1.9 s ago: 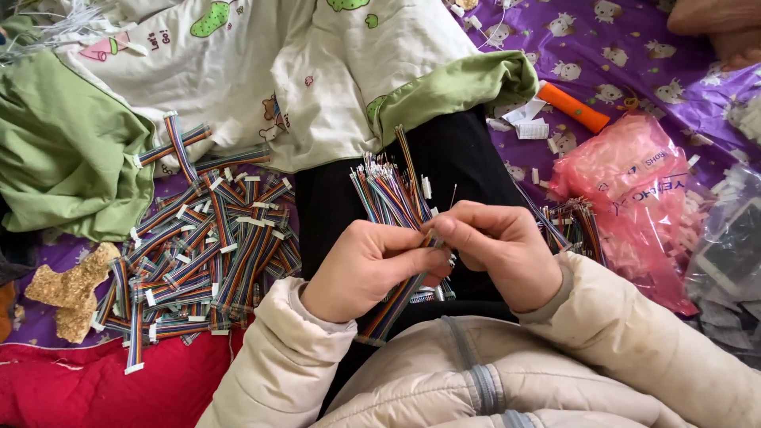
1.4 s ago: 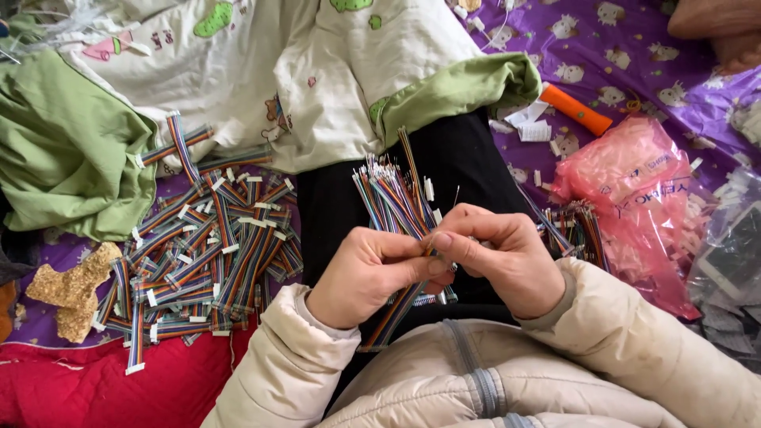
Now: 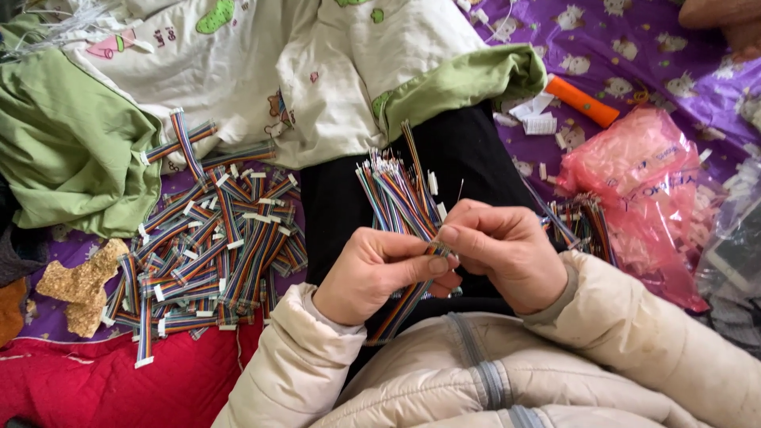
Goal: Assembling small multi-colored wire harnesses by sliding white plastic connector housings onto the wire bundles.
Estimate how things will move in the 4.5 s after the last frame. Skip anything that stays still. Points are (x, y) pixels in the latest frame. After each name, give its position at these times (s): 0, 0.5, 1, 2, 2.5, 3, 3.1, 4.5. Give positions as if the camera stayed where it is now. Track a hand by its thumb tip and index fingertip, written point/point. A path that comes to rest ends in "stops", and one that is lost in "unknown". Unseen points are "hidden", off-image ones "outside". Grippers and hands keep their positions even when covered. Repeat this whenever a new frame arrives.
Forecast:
multi-colored ribbon cable: (408, 297) (407, 297) (411, 299) (407, 274) (407, 285) (392, 300) stops
white plastic connector housing: hidden hidden hidden (448, 237) (435, 261) (445, 271) (445, 270) (439, 267)
white plastic connector housing: hidden hidden hidden (468, 262) (477, 285) stops
left hand: (442, 267)/(448, 259) (440, 258)/(444, 255) (444, 261)/(447, 261) (428, 258)/(434, 269) (436, 282)/(441, 289) (426, 285)/(429, 293) (426, 287)/(428, 295) (424, 286)/(422, 295)
right hand: (448, 232)/(446, 252) (448, 232)/(446, 246) (440, 236)/(432, 243) (456, 246)/(435, 213) (448, 267)/(433, 258) (458, 270)/(446, 263) (459, 270)/(446, 262) (450, 269)/(441, 260)

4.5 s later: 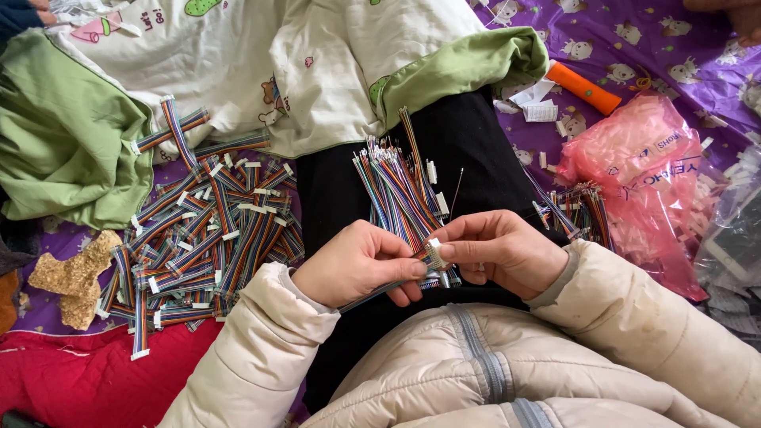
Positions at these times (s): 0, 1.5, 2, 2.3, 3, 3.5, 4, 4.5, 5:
multi-colored ribbon cable: (386, 284) (393, 261) (397, 272) (402, 267) (401, 248) (377, 251) (279, 226) hidden hidden
multi-colored ribbon cable: hidden hidden hidden hidden hidden hidden hidden (414, 218) (418, 192)
white plastic connector housing: (435, 252) (437, 243) (434, 255) (436, 249) (440, 238) (448, 231) hidden hidden hidden
left hand: (420, 271)/(418, 281) (418, 266)/(430, 272) (414, 266)/(420, 285) (420, 260)/(425, 283) (425, 252)/(427, 257) (440, 242)/(430, 250) (311, 237)/(297, 223) (435, 240)/(458, 233) (448, 252)/(466, 233)
right hand: (447, 254)/(438, 245) (440, 252)/(440, 243) (436, 264)/(435, 258) (436, 255)/(437, 247) (444, 242)/(444, 235) (450, 232)/(447, 228) (455, 245)/(470, 250) (467, 244)/(463, 267) (454, 252)/(437, 273)

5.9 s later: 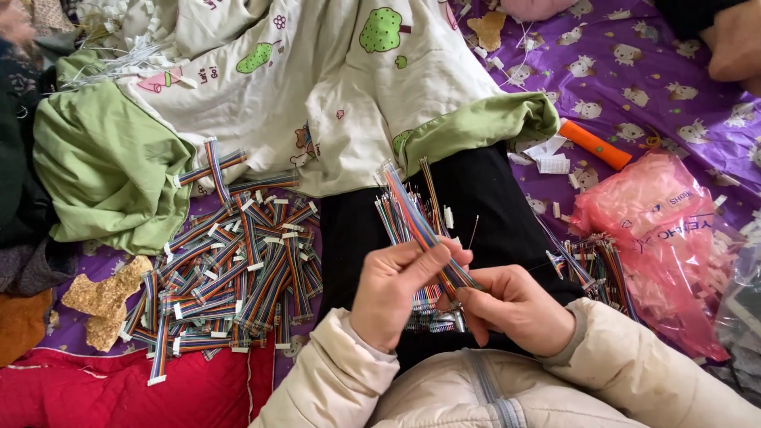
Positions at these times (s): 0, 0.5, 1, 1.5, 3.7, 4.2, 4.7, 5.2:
multi-colored ribbon cable: (426, 235) (420, 272) (439, 303) (441, 307) (448, 301) (460, 286) (452, 295) (442, 294)
left hand: (441, 249)/(455, 247) (411, 217)/(425, 218) (470, 269)/(470, 276) (475, 275)/(473, 282) (103, 252)/(115, 232) (493, 252)/(505, 260) (479, 260)/(489, 269) (462, 273)/(470, 280)
right hand: (460, 297)/(444, 312) (464, 308)/(445, 311) (457, 236)/(448, 254) (460, 241)/(457, 262) (470, 237)/(464, 246) (501, 231)/(494, 237) (504, 224)/(484, 249) (475, 247)/(452, 255)

